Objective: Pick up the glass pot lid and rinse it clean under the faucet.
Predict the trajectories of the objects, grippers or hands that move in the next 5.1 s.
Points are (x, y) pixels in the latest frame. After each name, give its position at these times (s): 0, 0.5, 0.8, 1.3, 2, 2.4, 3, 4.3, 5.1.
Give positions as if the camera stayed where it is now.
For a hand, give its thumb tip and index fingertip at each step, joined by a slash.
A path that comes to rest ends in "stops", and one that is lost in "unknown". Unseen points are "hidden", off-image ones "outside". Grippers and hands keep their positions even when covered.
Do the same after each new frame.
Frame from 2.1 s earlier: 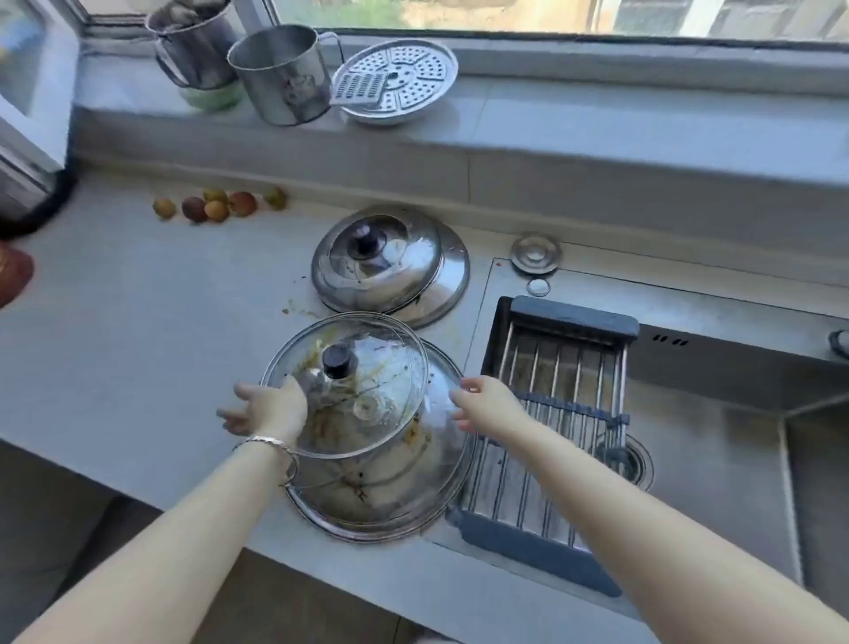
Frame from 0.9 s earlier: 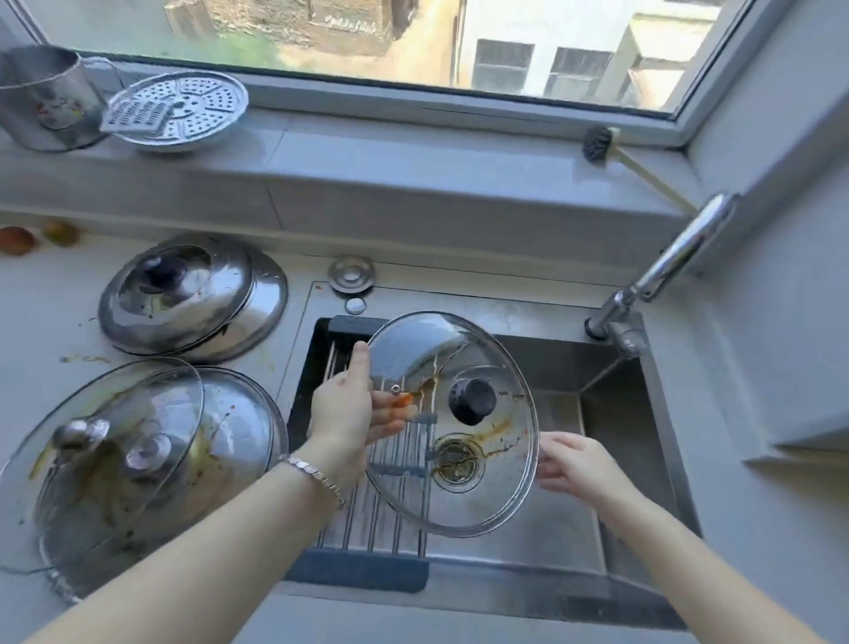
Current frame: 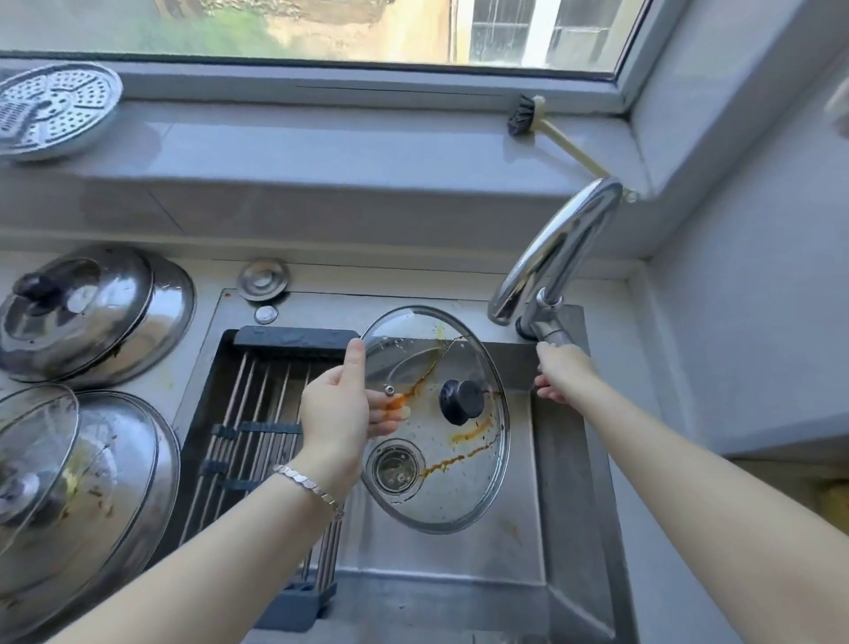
glass lid with black knob: (434, 418) (455, 419) (455, 427) (462, 439) (404, 397) (414, 401) (419, 420) (447, 469) (386, 407)
chrome faucet lever: (556, 351) (554, 360) (553, 361) (554, 379) stops
left hand: (355, 335)/(375, 376) (378, 335)/(398, 374) (377, 341)/(397, 373) (369, 357)/(408, 403) (293, 365)/(346, 397) (296, 371)/(349, 406) (341, 380)/(370, 403) (407, 419)/(425, 458) (277, 351)/(311, 388)
right hand: (543, 347)/(536, 361) (551, 358)/(544, 376) (553, 359)/(546, 380) (393, 365)/(416, 327) (448, 444)/(466, 372) (415, 458)/(456, 375) (466, 391)/(465, 358) (467, 315)/(473, 354) (451, 473)/(465, 397)

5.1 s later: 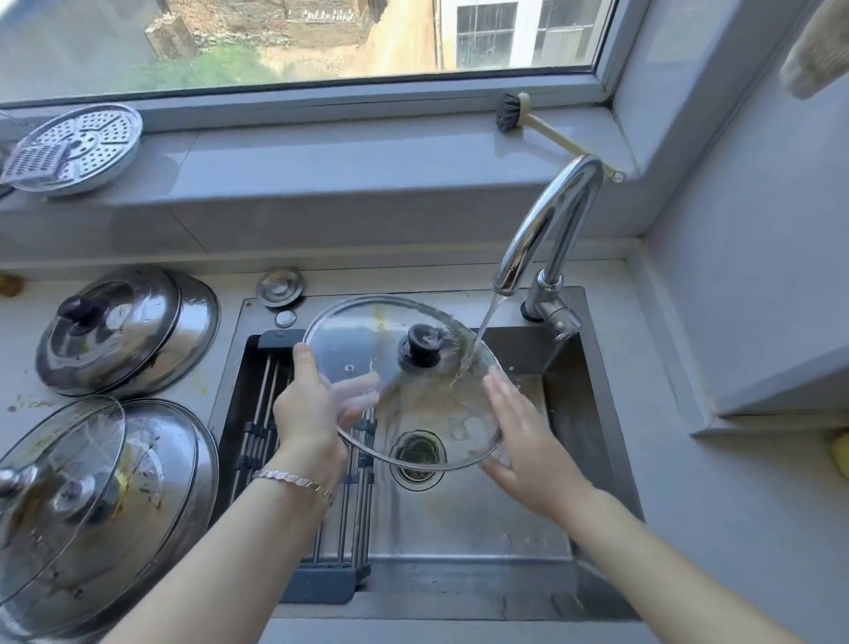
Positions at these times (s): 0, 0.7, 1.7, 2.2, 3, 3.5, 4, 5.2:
glass lid with black knob: (405, 382) (518, 475) (479, 427) (480, 431) (444, 380) (392, 387) (460, 411) (470, 409)
left hand: (304, 338)/(336, 369) (502, 446)/(506, 426) (387, 377)/(409, 376) (386, 369)/(410, 379) (368, 342)/(382, 344) (369, 342)/(378, 339) (377, 358)/(403, 370) (371, 405)/(399, 416)
right hand: (470, 443)/(477, 371) (487, 434)/(485, 432) (426, 446)/(424, 375) (448, 373)/(465, 319) (406, 449)/(376, 419) (477, 440)/(474, 412) (373, 419)/(372, 353) (547, 332)/(531, 342)

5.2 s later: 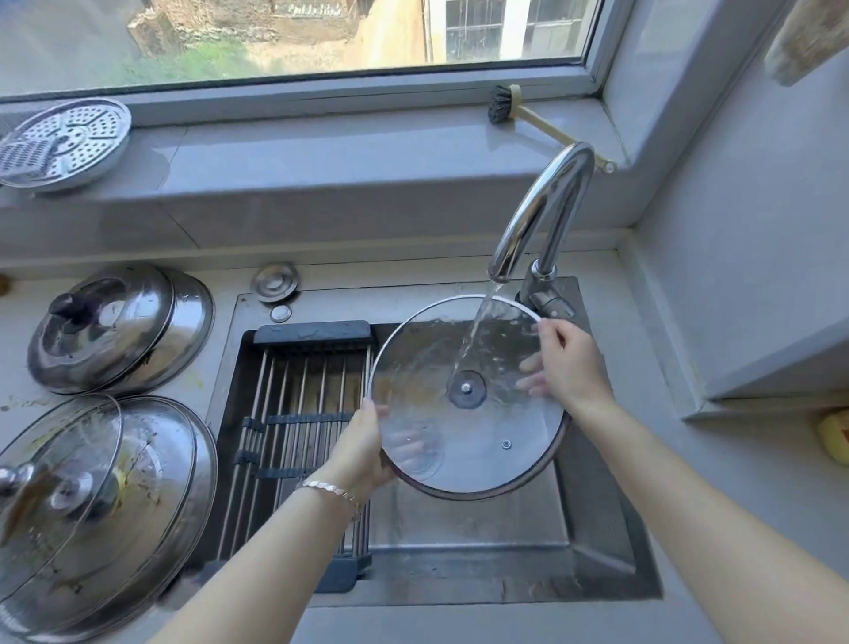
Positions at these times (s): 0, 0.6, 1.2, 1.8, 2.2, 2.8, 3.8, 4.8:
glass lid with black knob: (467, 397) (455, 420) (468, 421) (466, 384) (408, 368) (441, 415) (465, 393) (415, 431)
left hand: (369, 395)/(397, 406) (390, 383)/(383, 360) (455, 399)/(465, 411) (374, 393)/(398, 403) (303, 381)/(328, 398) (368, 363)/(387, 384) (474, 316)/(458, 352) (415, 371)/(398, 410)
right hand: (541, 319)/(526, 330) (531, 396)/(509, 403) (557, 338)/(542, 365) (526, 311)/(513, 326) (492, 325)/(481, 314) (455, 371)/(461, 374) (518, 366)/(508, 387) (439, 408)/(435, 415)

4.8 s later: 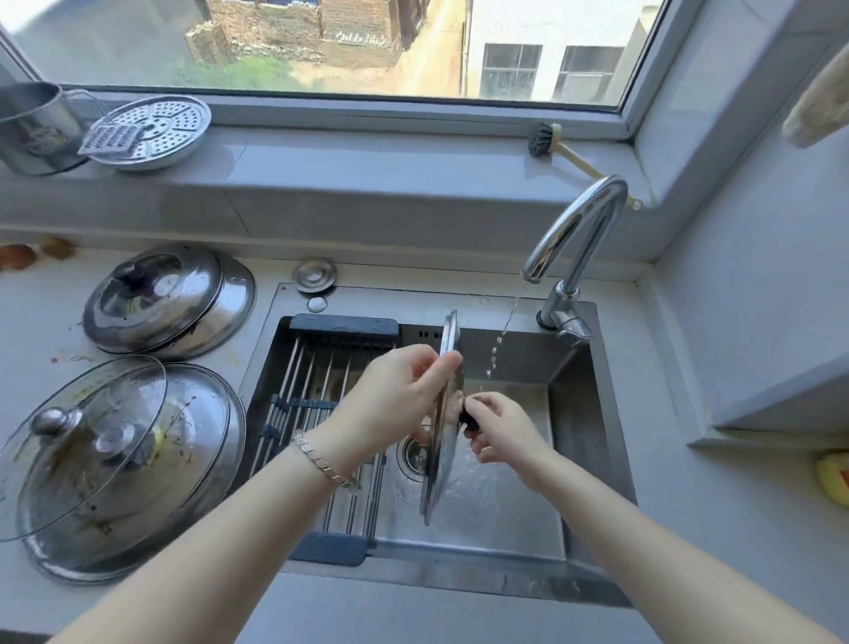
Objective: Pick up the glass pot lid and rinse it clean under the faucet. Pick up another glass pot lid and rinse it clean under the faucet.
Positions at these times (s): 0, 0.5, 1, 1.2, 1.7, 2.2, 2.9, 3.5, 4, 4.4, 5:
glass lid with black knob: (443, 417) (445, 457) (364, 403) (350, 410) (338, 402) stops
glass lid with silver knob: (76, 445) (76, 445) (76, 445) (76, 445) (76, 445) (56, 442) (230, 352) (465, 415) (456, 397) (465, 385) (481, 388)
left hand: (458, 354)/(437, 389) (326, 439)/(337, 456) (239, 417)/(246, 426) (229, 415)/(238, 428) (201, 423)/(210, 422) (60, 458)/(76, 449) (97, 428)/(55, 425) (349, 349)/(395, 373) (393, 322)/(429, 346) (404, 308)/(437, 333) (420, 309)/(452, 334)
right hand: (465, 400)/(459, 408) (460, 438)/(461, 453) (327, 395)/(341, 384) (314, 396)/(330, 390) (312, 399)/(324, 377) (252, 415)/(262, 413) (331, 309)/(308, 343) (578, 387)/(559, 417) (559, 318)/(556, 353) (564, 342)/(555, 349) (565, 334)/(567, 359)

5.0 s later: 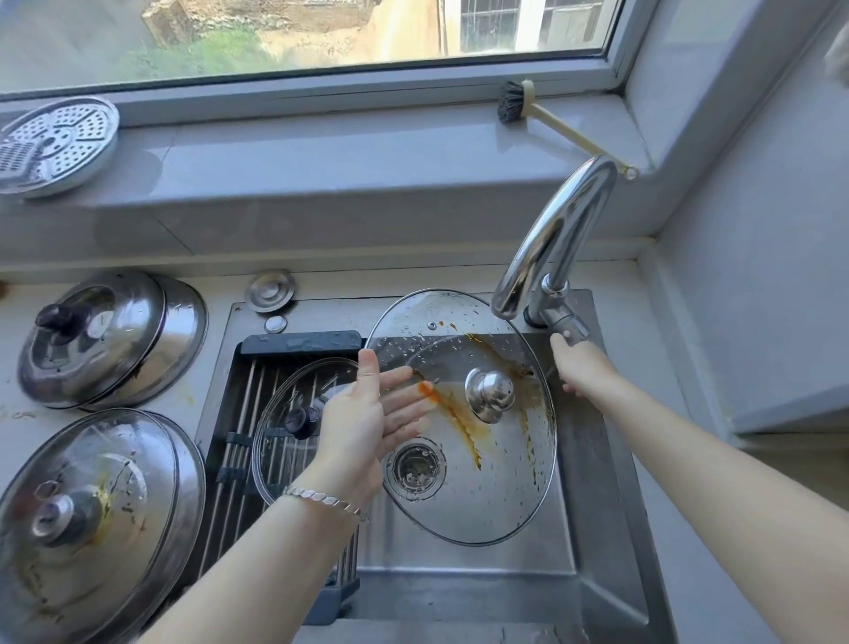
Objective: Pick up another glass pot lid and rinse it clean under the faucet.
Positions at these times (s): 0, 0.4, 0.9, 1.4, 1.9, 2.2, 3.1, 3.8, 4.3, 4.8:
glass lid with silver knob: (460, 416) (482, 437) (451, 410) (413, 391) (414, 392) (417, 397) (452, 453) (460, 461) (445, 445) (427, 451)
left hand: (368, 346)/(412, 369) (392, 361)/(434, 385) (342, 362)/(388, 382) (290, 379)/(351, 384) (293, 386)/(354, 390) (296, 388)/(358, 394) (341, 399)/(385, 425) (374, 399)/(423, 428) (337, 399)/(385, 422) (323, 436)/(372, 438)
right hand: (555, 337)/(560, 364) (417, 344)/(448, 304) (358, 423)/(359, 373) (433, 442)/(441, 374) (433, 424)/(486, 361) (437, 425)/(475, 360) (478, 368)/(467, 333) (417, 353)/(457, 315) (470, 336)/(497, 316) (446, 568)/(439, 455)

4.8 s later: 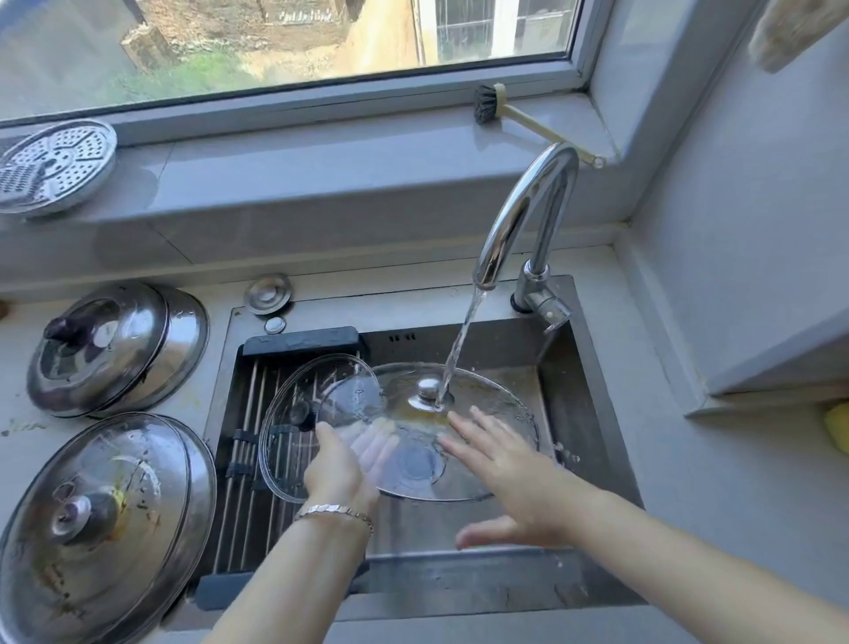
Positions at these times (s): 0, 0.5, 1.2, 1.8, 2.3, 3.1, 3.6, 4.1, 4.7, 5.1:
glass lid with silver knob: (427, 429) (510, 458) (493, 412) (442, 381) (407, 364) (432, 402) (474, 429) (459, 429) (423, 360) (397, 379)
left hand: (329, 417)/(375, 418) (480, 445)/(442, 410) (407, 362)/(440, 376) (325, 356)/(375, 366) (295, 359)/(345, 361) (311, 378)/(362, 391) (350, 391)/(399, 406) (338, 387)/(388, 405) (297, 338)/(357, 348) (294, 340)/(341, 356)
right hand: (449, 523)/(437, 427) (527, 405)/(492, 401) (446, 348)/(485, 302) (392, 457)/(382, 395) (417, 448)/(430, 382) (410, 391)/(410, 340) (401, 365)/(422, 312) (453, 352)/(495, 314) (359, 455)/(337, 398) (497, 409)/(506, 381)

